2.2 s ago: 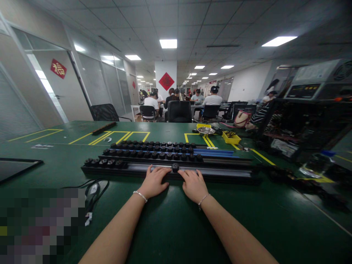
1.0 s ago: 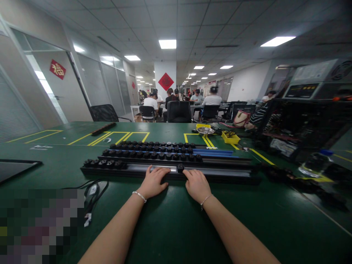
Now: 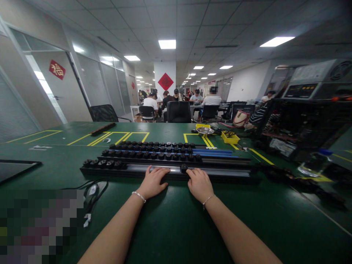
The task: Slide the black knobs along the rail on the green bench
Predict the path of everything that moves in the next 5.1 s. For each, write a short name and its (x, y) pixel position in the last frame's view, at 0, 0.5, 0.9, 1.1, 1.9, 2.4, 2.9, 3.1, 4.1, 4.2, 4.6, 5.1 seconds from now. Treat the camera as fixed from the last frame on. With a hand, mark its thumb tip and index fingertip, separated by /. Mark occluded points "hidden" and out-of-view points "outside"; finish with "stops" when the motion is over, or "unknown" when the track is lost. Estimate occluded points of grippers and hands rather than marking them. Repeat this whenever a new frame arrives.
black knob: (184, 169) (185, 169) (187, 169) (187, 169) (190, 169) (192, 168) (194, 169) (195, 169) (198, 169) stops
right hand: (191, 179)/(186, 172) (193, 179)/(188, 173) (193, 178)/(189, 174) (192, 178)/(190, 174) (193, 176)/(193, 176) (195, 173)/(196, 177) (196, 172)/(198, 177) (195, 172)/(198, 176) (197, 170)/(203, 176) (198, 170)/(203, 176) (198, 170)/(201, 166) (199, 170)/(201, 167)

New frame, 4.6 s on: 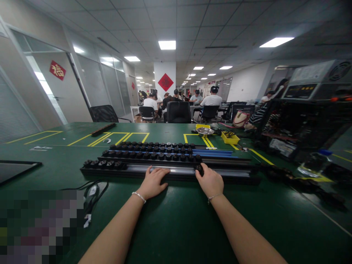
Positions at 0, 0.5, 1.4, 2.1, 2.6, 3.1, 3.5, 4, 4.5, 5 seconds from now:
black knob: (199, 169) (199, 169) (200, 169) (202, 169) (204, 170) (204, 169) (204, 170) (206, 169) (209, 169) (210, 169)
right hand: (198, 170)/(201, 166) (199, 171)/(201, 168) (200, 170)/(202, 167) (200, 170)/(203, 168) (201, 169)/(204, 167) (202, 169)/(205, 167) (202, 169)/(205, 168) (203, 169)/(206, 168) (206, 169)/(209, 168) (207, 169)/(210, 168)

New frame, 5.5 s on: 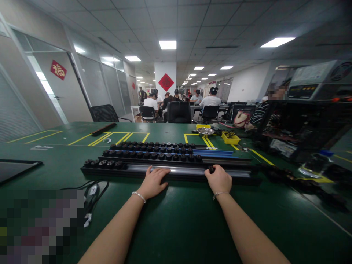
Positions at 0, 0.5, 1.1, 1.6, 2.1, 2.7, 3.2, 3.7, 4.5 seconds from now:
black knob: (211, 169) (212, 169) (214, 169) (216, 169) (218, 170) (219, 170) (221, 170) (222, 170) (225, 170)
right hand: (209, 169)/(212, 168) (210, 170)/(213, 168) (212, 170)/(215, 169) (213, 170)/(216, 168) (215, 170)/(218, 168) (217, 170)/(219, 168) (219, 170)/(222, 169) (220, 170)/(223, 169) (221, 170)/(226, 169)

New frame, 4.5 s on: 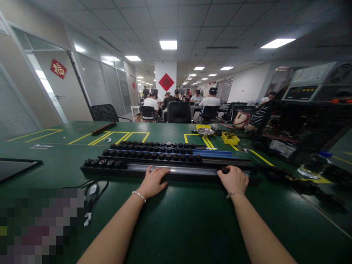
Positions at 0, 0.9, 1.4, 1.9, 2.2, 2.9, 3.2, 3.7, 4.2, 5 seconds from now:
black knob: (225, 170) (228, 171) (232, 171) (232, 171) (233, 170) (235, 171) (236, 171) (238, 171) (240, 172) (245, 172)
right hand: (221, 170)/(226, 169) (224, 171)/(228, 170) (227, 171)/(231, 171) (228, 171)/(233, 170) (230, 171)/(233, 170) (231, 171)/(235, 171) (232, 171)/(236, 172) (234, 171)/(238, 172) (236, 171)/(239, 172) (239, 171)/(244, 170)

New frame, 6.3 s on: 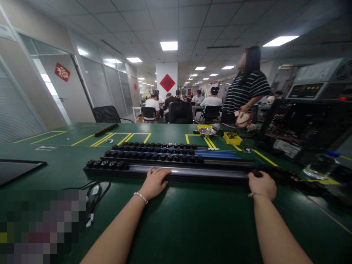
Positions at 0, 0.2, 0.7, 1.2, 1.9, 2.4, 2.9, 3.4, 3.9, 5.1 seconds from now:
black knob: (257, 174) (259, 174) (262, 175) (265, 175) (304, 188) hidden hidden hidden hidden hidden
right hand: (251, 172)/(256, 173) (252, 173)/(259, 173) (255, 173)/(262, 173) (258, 173)/(263, 173) (294, 184)/(303, 187) unknown

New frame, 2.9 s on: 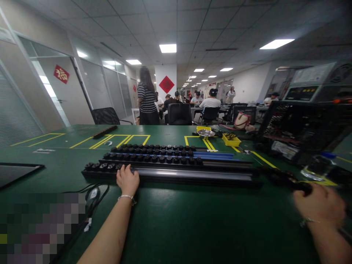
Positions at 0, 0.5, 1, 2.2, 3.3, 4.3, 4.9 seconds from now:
black knob: (120, 168) (120, 169) (121, 170) (126, 169) (129, 170) (132, 169) (134, 169)
left hand: (134, 171)/(129, 165) (128, 170)/(125, 167) (127, 171)/(126, 167) (132, 172)/(130, 168) (134, 172)/(134, 168) (136, 172)/(136, 168) (138, 172)/(139, 168)

